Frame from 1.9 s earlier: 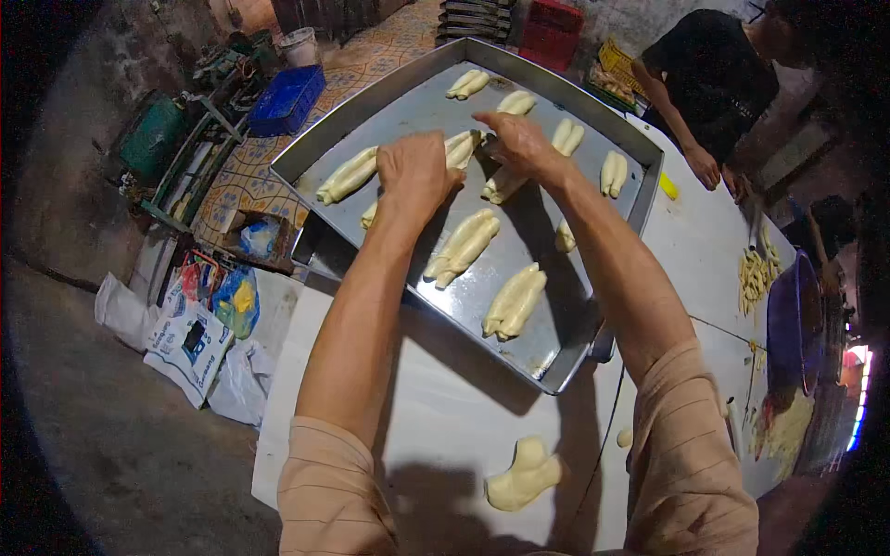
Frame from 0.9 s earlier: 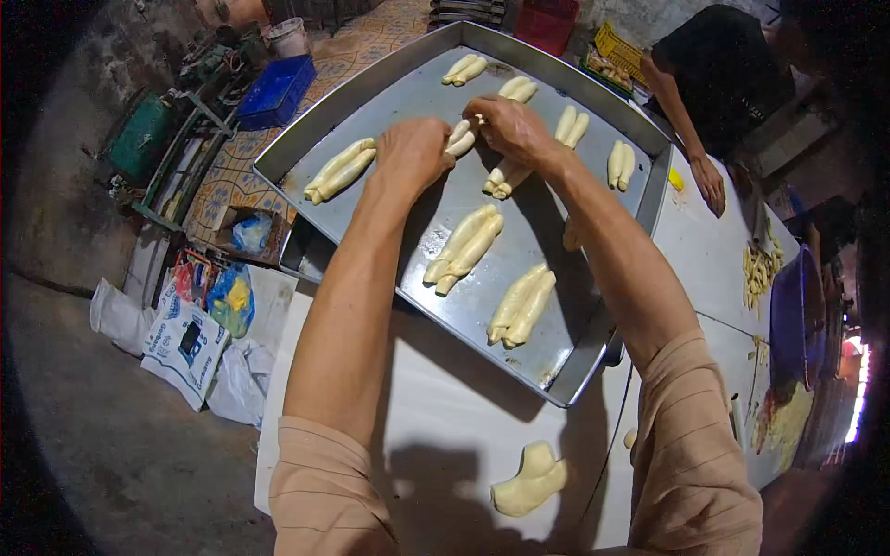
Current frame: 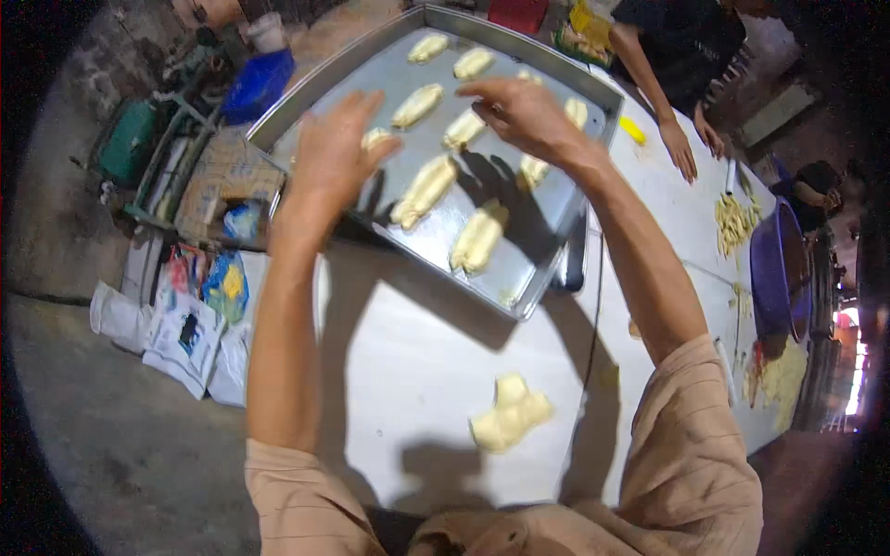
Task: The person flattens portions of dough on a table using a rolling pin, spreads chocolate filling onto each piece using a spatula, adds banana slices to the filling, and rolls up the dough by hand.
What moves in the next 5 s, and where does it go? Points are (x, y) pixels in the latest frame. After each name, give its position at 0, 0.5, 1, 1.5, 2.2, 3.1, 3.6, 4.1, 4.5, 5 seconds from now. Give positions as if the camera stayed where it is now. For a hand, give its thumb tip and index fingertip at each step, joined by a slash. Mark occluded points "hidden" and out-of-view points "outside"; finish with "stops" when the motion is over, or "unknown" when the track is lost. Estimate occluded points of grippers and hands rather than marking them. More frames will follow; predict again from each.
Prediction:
elongated dough clump: hidden hidden hidden hidden hidden (786, 422) (786, 422) (781, 412) (779, 430) (783, 455)
left hand: (388, 139)/(373, 92) (333, 500)/(300, 477) (454, 521)/(427, 503) (571, 450)/(560, 419) (634, 452)/(634, 428) (747, 436)/(743, 429) (753, 432)/(750, 430) (763, 440)/(759, 436) (765, 443)/(761, 439) (786, 433)/(775, 450)
right hand: (477, 107)/(459, 90) (550, 483)/(537, 462) (588, 512)/(583, 480) (622, 447)/(647, 405) (701, 416)/(705, 405) (748, 429)/(744, 427) (759, 433)/(754, 431) (777, 407)/(779, 407) (777, 423)/(778, 425) (784, 453)/(782, 451)

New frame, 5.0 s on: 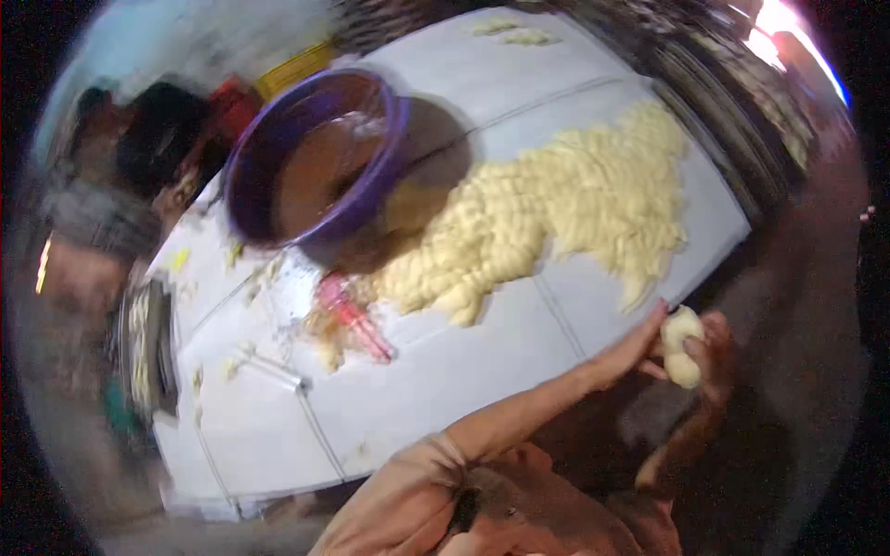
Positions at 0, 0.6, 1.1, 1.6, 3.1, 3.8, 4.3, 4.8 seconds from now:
elongated dough clump: (681, 347) (237, 328) (209, 323) stops
large cluster of dough portions: (642, 264) (642, 264) (642, 264) (642, 264) (641, 253) (625, 281) (627, 281) (559, 384)
left hand: (655, 297)/(684, 326) (223, 331)/(221, 318) (215, 370)/(213, 358) (419, 318)/(419, 294) (647, 242)/(654, 253) (628, 305)/(605, 292) (623, 267)/(622, 268) (557, 385)/(557, 375)
right hand: (691, 333)/(695, 323) (234, 316)/(237, 292) (272, 315)/(277, 306) (649, 280)/(649, 277) (652, 228)/(659, 227) (648, 254)/(671, 250) (642, 259)/(642, 255) (586, 367)/(589, 343)

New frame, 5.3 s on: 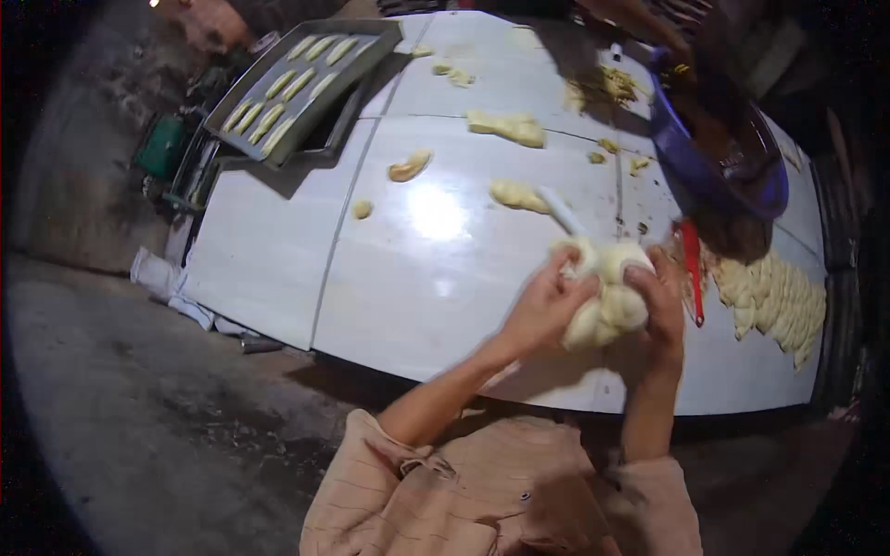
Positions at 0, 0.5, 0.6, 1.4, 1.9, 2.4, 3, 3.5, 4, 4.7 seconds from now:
large cluster of dough portions: (606, 292) (432, 219) (431, 219) (450, 222) (440, 234) (440, 234) (436, 222) (434, 231) (430, 220) (432, 229)
chocolate-stained dough piece: (410, 167) (410, 167) (410, 167) (410, 167) (410, 167) (391, 173) (389, 166) (413, 151) (426, 138) (426, 138)
left hand: (594, 272)/(586, 250) (400, 231)/(400, 226) (396, 243)/(387, 229) (465, 180)/(454, 180) (388, 193)/(380, 187) (387, 192)/(388, 189) (387, 195)/(388, 196) (381, 185)/(381, 188) (378, 184)/(367, 185) (460, 208)/(469, 198)
right hand: (632, 261)/(624, 241) (466, 200)/(471, 206) (470, 202)/(482, 208) (445, 87)/(459, 76) (444, 128)/(453, 119) (399, 187)/(392, 178) (390, 148)/(390, 143) (418, 142)/(426, 137) (447, 144)/(442, 124) (460, 237)/(482, 224)

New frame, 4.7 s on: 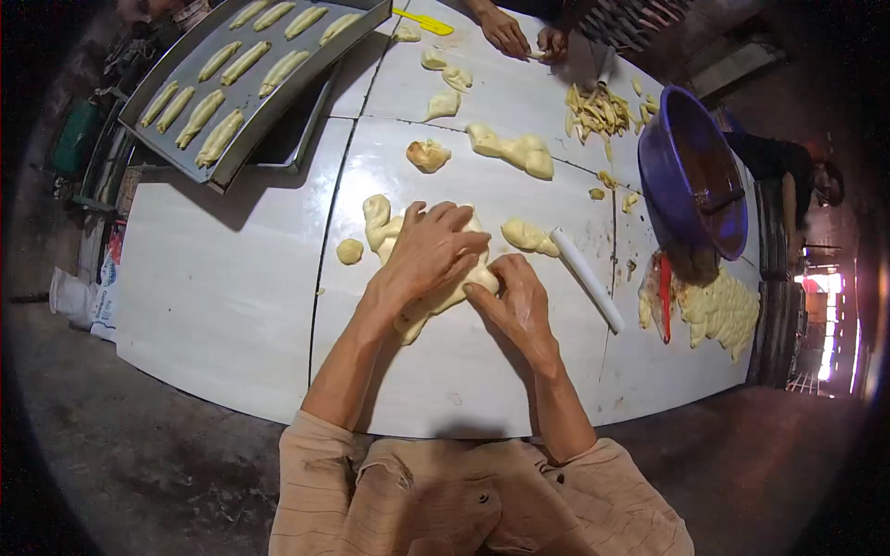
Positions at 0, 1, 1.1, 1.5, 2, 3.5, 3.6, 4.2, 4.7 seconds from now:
large cluster of dough portions: (434, 271) (439, 262) (435, 263) (436, 262) (435, 255) (426, 258) stops
dough portion: (485, 281) (573, 326) stops
dough portion: hidden hidden hidden (453, 309) (524, 361) (523, 369) stops
dough portion: hidden hidden hidden hidden hidden (428, 328) (425, 322) (500, 474) (434, 402)
left hand: (474, 252)/(481, 239) (419, 261)/(423, 241) (428, 270)/(433, 253) (438, 264)/(449, 253) (442, 263)/(448, 250) (405, 314)/(411, 295) (408, 310)/(416, 292) (406, 306)/(413, 287) (403, 286)/(370, 256)
right hand: (473, 285)/(491, 266) (548, 321)/(560, 307) (494, 310)/(512, 293) (456, 316)/(466, 308) (516, 370)/(528, 331) (435, 351)/(453, 315) (417, 330)/(424, 303) (518, 476)/(497, 457) (479, 310)/(492, 301)

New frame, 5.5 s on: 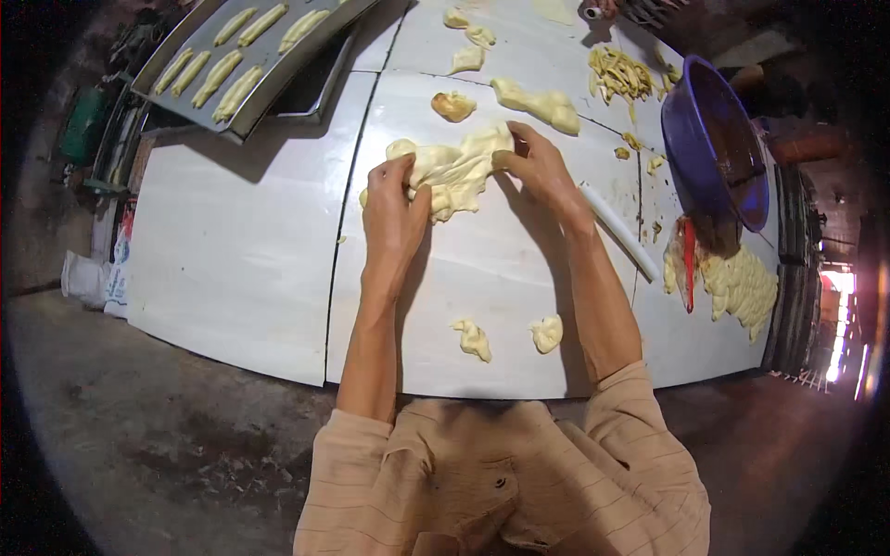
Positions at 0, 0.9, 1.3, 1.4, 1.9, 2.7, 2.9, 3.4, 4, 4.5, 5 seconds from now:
dough portion: hidden (618, 301) (609, 302) (609, 302) (609, 302) (601, 304) (600, 318) (574, 312) (568, 315) (569, 312) (577, 314)
dough portion: (547, 334) (547, 334) (547, 334) (547, 334) (547, 334) (553, 291) (553, 291) (490, 300) stops
white rolling pin: (620, 232) (620, 232) (620, 232) (620, 232) (620, 232) (620, 232) (620, 232) (620, 232) (620, 232) (620, 232) (602, 241)
left hand: (423, 185)/(411, 156) (548, 314)/(559, 292) (499, 328)/(511, 284) (480, 344)/(492, 307) (435, 334)/(440, 313) (533, 311)/(533, 278) (537, 291)/(543, 272) (490, 321)/(483, 274) (556, 358)/(558, 308) (560, 362)/(565, 322) (552, 363)/(560, 326)
right hand: (503, 155)/(504, 129) (601, 306)/(612, 287) (679, 284)/(699, 273) (737, 272)/(759, 271) (796, 246)/(802, 252) (592, 303)/(598, 290) (594, 310)/(591, 294) (560, 318)/(570, 293) (558, 351)/(578, 298) (587, 274)/(606, 243) (594, 253)/(602, 234)

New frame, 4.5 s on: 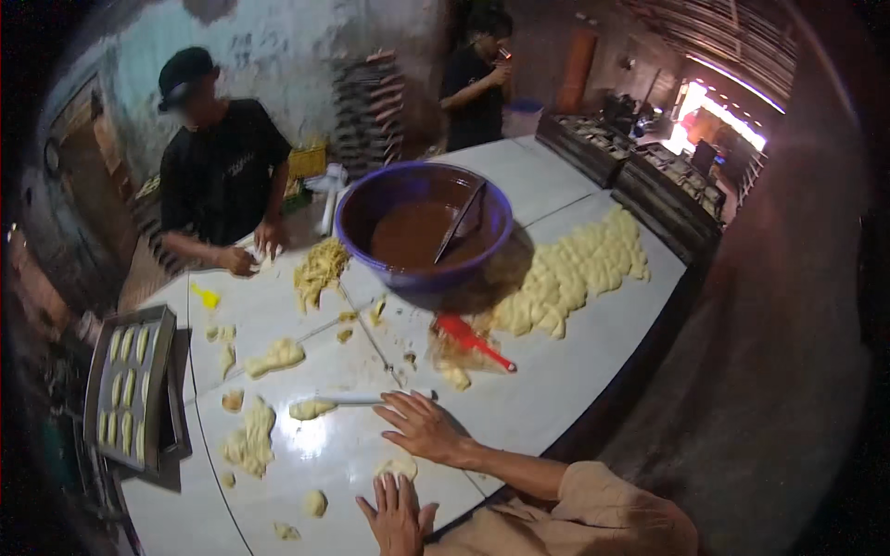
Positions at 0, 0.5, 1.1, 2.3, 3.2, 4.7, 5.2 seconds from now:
dough portion: (316, 503) (316, 503) (316, 503) (316, 503) (316, 503) (334, 508) (337, 505)
dough portion: (286, 531) (286, 531) (286, 531) (286, 531) (286, 531) (263, 523) (272, 528)
white rolling pin: (373, 399) (389, 400) (404, 463) (427, 485) (368, 419) (388, 413) (388, 413)
left hand: (433, 502)/(406, 476) (420, 509)/(390, 485) (401, 479)/(371, 461) (427, 502)/(398, 482) (336, 392)/(304, 376) (280, 531)/(263, 512) (369, 532)/(340, 507)
right hand: (389, 435)/(382, 404) (402, 408)/(394, 392) (425, 461)/(406, 438) (452, 485)/(431, 466) (366, 381)/(358, 352) (344, 501)/(336, 488) (363, 539)/(348, 497)

